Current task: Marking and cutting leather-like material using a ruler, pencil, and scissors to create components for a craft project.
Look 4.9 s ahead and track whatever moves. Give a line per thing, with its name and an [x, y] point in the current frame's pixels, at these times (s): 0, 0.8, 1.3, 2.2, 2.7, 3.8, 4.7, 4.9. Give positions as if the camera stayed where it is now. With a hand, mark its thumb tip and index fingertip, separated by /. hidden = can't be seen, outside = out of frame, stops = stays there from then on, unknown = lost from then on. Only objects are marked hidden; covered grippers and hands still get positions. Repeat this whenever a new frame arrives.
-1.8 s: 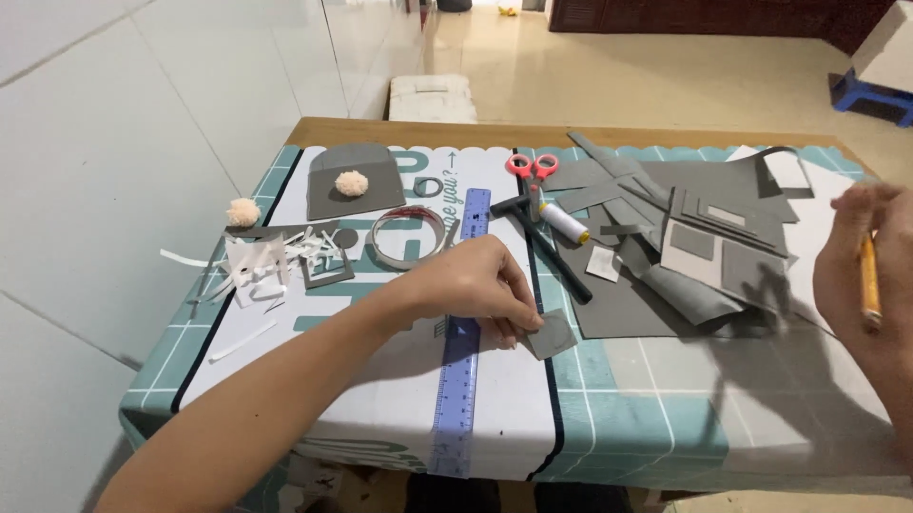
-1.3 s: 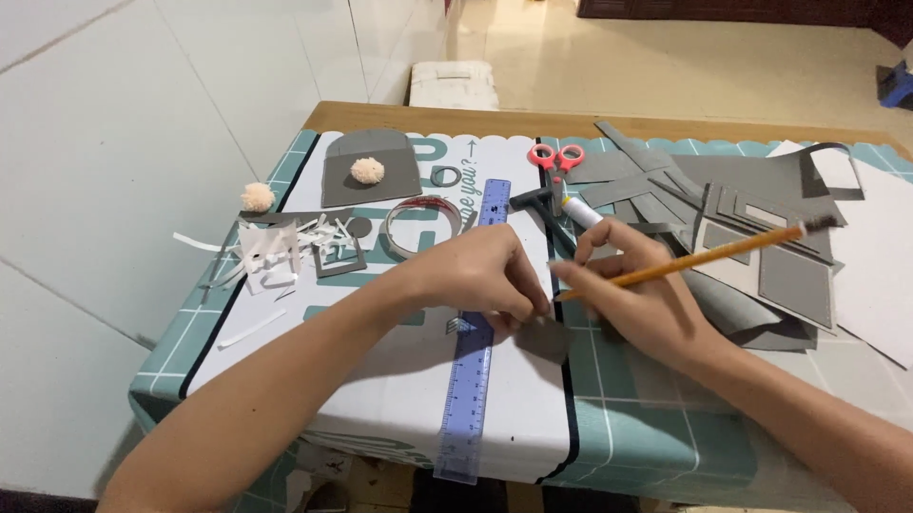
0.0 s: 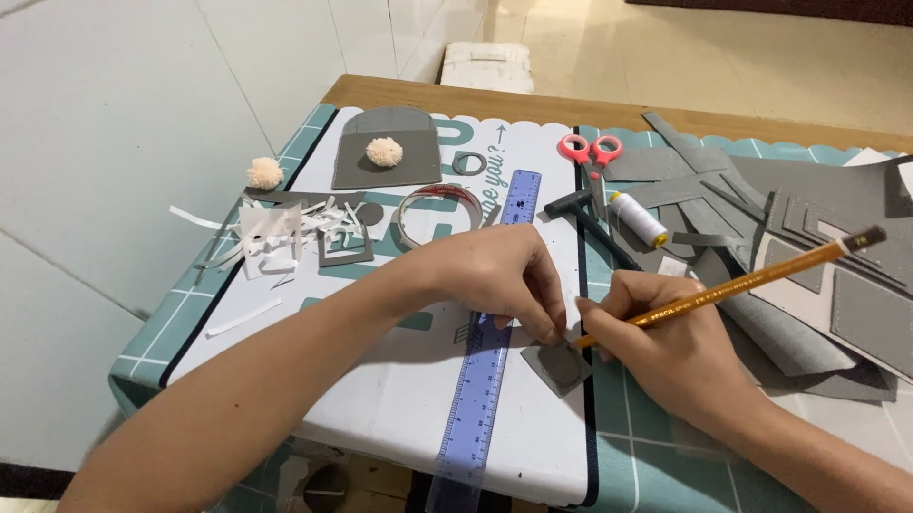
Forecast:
orange pencil: [728, 289] [730, 283] [738, 283] [733, 287] [738, 303] [698, 304] stops
right hand: [578, 304]/[593, 339] [580, 303]/[620, 342] [585, 311]/[633, 342] [595, 330]/[646, 339] [582, 291]/[611, 321] [563, 336]/[586, 367] [577, 346]/[609, 364] [570, 338]/[612, 365]

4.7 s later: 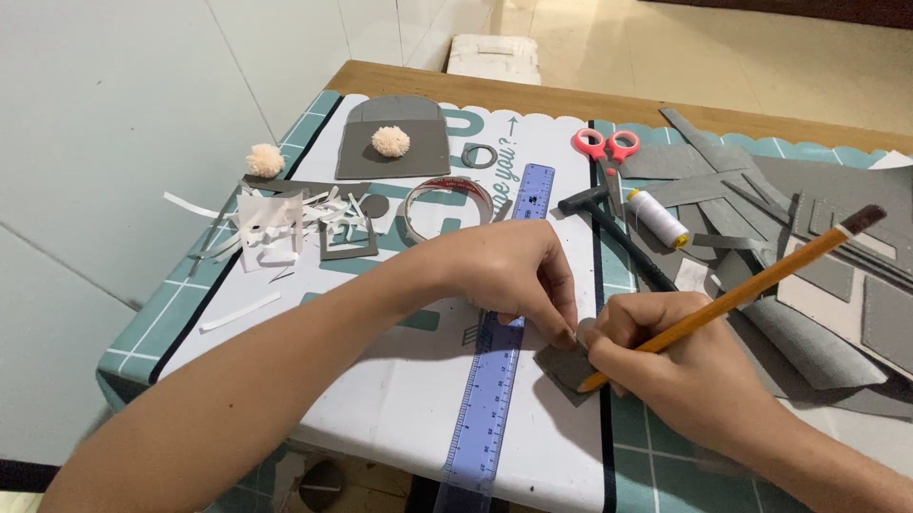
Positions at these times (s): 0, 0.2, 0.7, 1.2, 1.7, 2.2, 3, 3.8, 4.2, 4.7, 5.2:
orange pencil: [732, 299] [731, 306] [735, 294] [769, 304] [774, 317] [748, 316] [746, 320] [757, 300] [764, 302] [766, 311] [763, 321]
left hand: [569, 341]/[565, 337] [566, 339]/[565, 335] [569, 341]/[565, 337] [574, 346]/[573, 332] [558, 362]/[539, 344] [549, 347]/[543, 342] stops
right hand: [593, 350]/[629, 371] [587, 341]/[632, 371] [597, 339]/[649, 364] [613, 293]/[674, 343] [602, 291]/[638, 320] [577, 316]/[614, 355] [574, 317]/[612, 355] [605, 318]/[637, 366] [604, 321]/[639, 366] [612, 340]/[639, 377] [596, 338]/[640, 376]

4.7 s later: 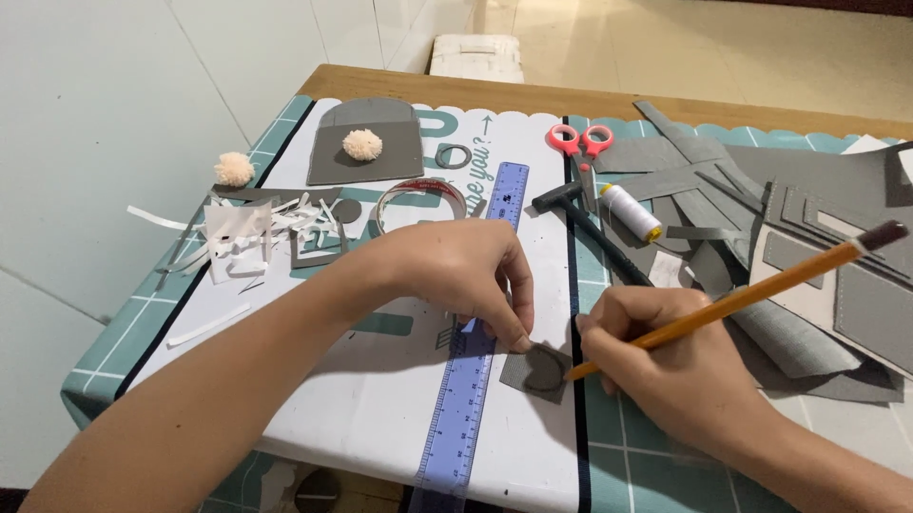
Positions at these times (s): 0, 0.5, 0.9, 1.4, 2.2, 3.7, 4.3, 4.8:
orange pencil: [735, 301] [733, 312] [753, 301] [725, 315] [721, 307] [721, 309] [749, 304] [761, 307]
small gray leather square: [536, 372] [535, 372] [533, 368] [522, 369] [521, 369] [522, 369] [523, 370] [542, 392]
left hand: [528, 348]/[517, 343] [526, 348]/[518, 343] [528, 374]/[500, 353] [511, 357]/[486, 341] [513, 360]/[491, 334] [513, 360]/[491, 335] [509, 352]/[519, 325] [519, 382]/[550, 370]
right hand: [587, 337]/[613, 373] [571, 335]/[615, 372] [602, 260]/[643, 324] [552, 307]/[588, 343] [565, 308]/[602, 352] [562, 322]/[607, 369] [598, 267]/[636, 328] [629, 243]/[640, 299]

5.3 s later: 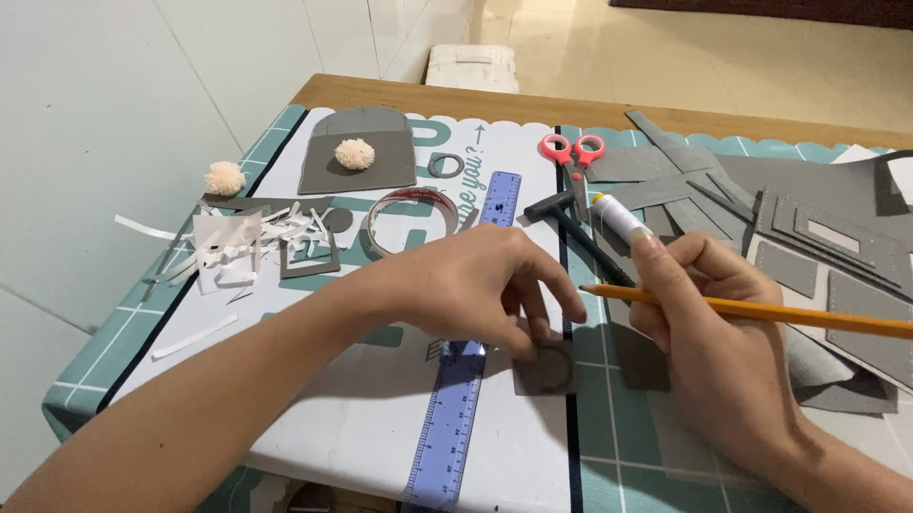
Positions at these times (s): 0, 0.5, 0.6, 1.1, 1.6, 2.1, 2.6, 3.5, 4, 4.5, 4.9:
orange pencil: [756, 311] [720, 322] [720, 316] [717, 315] [716, 319] [717, 317] [714, 324] [711, 330] [710, 326] [707, 319] [701, 323]
left hand: [524, 351]/[581, 331] [518, 348]/[514, 342] [520, 346]/[518, 342] [521, 350]/[519, 342] [521, 350]/[516, 344] stops
right hand: [643, 242]/[659, 295] [567, 309]/[611, 343] [567, 304]/[613, 348] [571, 307]/[612, 353] [569, 309]/[610, 359] [572, 307]/[610, 356] [569, 316]/[614, 367] [564, 328]/[610, 378] [565, 330]/[613, 373] [567, 335]/[615, 375] [559, 336]/[608, 372]

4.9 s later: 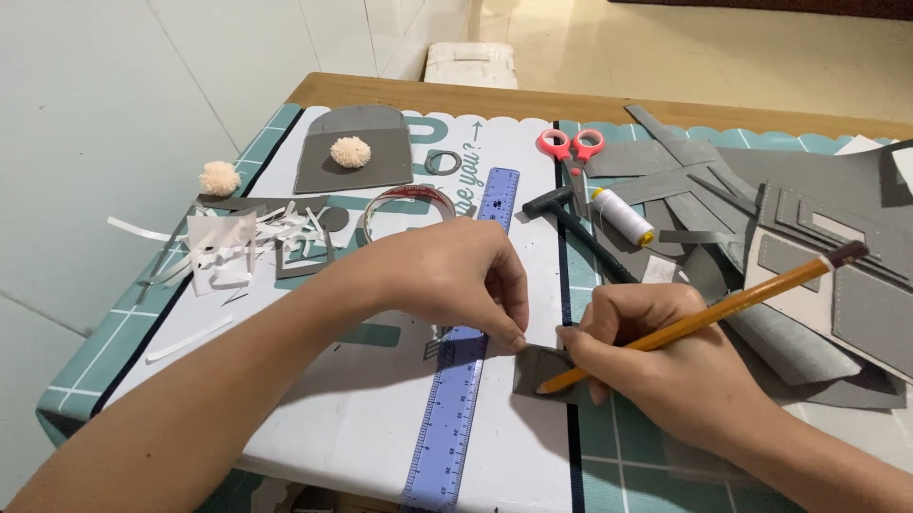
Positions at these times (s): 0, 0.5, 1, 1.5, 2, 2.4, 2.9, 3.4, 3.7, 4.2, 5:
orange pencil: [703, 319] [767, 284] [769, 295] [759, 304] [712, 335] [708, 339] [709, 339] [700, 332] [698, 334] [723, 312] [745, 306]
small gray leather square: [546, 373] [549, 379] [559, 413] [546, 392] stops
left hand: [520, 346]/[509, 342] [520, 385]/[510, 356] [533, 393]/[529, 377] [535, 347]/[557, 359] [511, 365]/[505, 353] [514, 367]/[503, 352] [511, 367]/[500, 352] [512, 363]/[500, 348] [513, 365]/[502, 349] [514, 366]/[500, 351] [546, 362]/[528, 350]
right hand: [559, 334]/[609, 370] [643, 225]/[627, 272] [630, 238]/[646, 280] [618, 248]/[640, 305] [540, 337]/[585, 379] [538, 345]/[587, 386] [540, 341]/[585, 385] [535, 337]/[581, 374] [532, 340]/[581, 376] [560, 308]/[609, 360] [574, 306]/[635, 365]

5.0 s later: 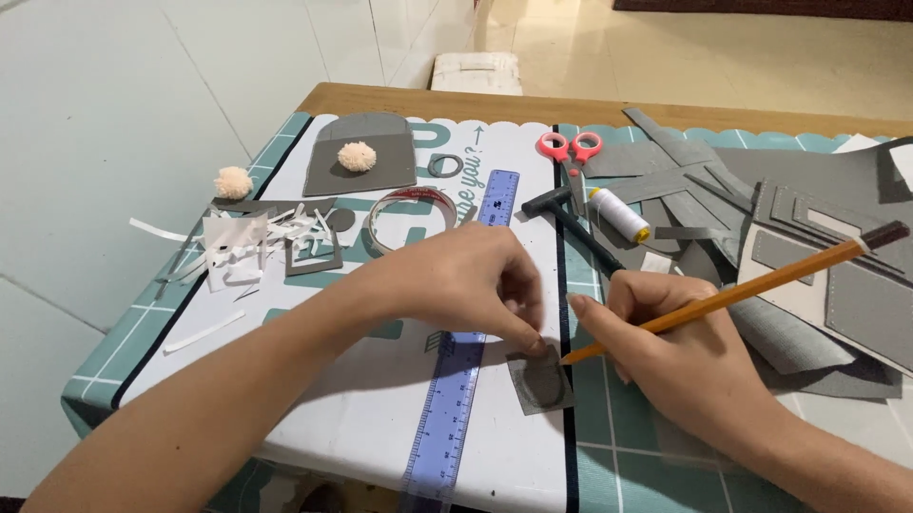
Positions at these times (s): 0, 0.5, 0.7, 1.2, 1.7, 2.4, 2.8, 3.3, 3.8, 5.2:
orange pencil: [735, 295] [738, 297] [716, 328] [690, 313] [687, 309] [684, 307] [681, 308] [683, 304] stops
left hand: [543, 352]/[526, 342] [519, 364]/[490, 354] [513, 351]/[496, 352] [505, 355]/[497, 352] stops
right hand: [570, 299]/[630, 355] [572, 285]/[626, 340] [543, 326]/[587, 345] [539, 314]/[576, 352] [542, 317]/[582, 353] [536, 312]/[586, 348] [539, 313]/[583, 352] [542, 318]/[587, 357] [543, 316]/[594, 356] [541, 305]/[576, 350]

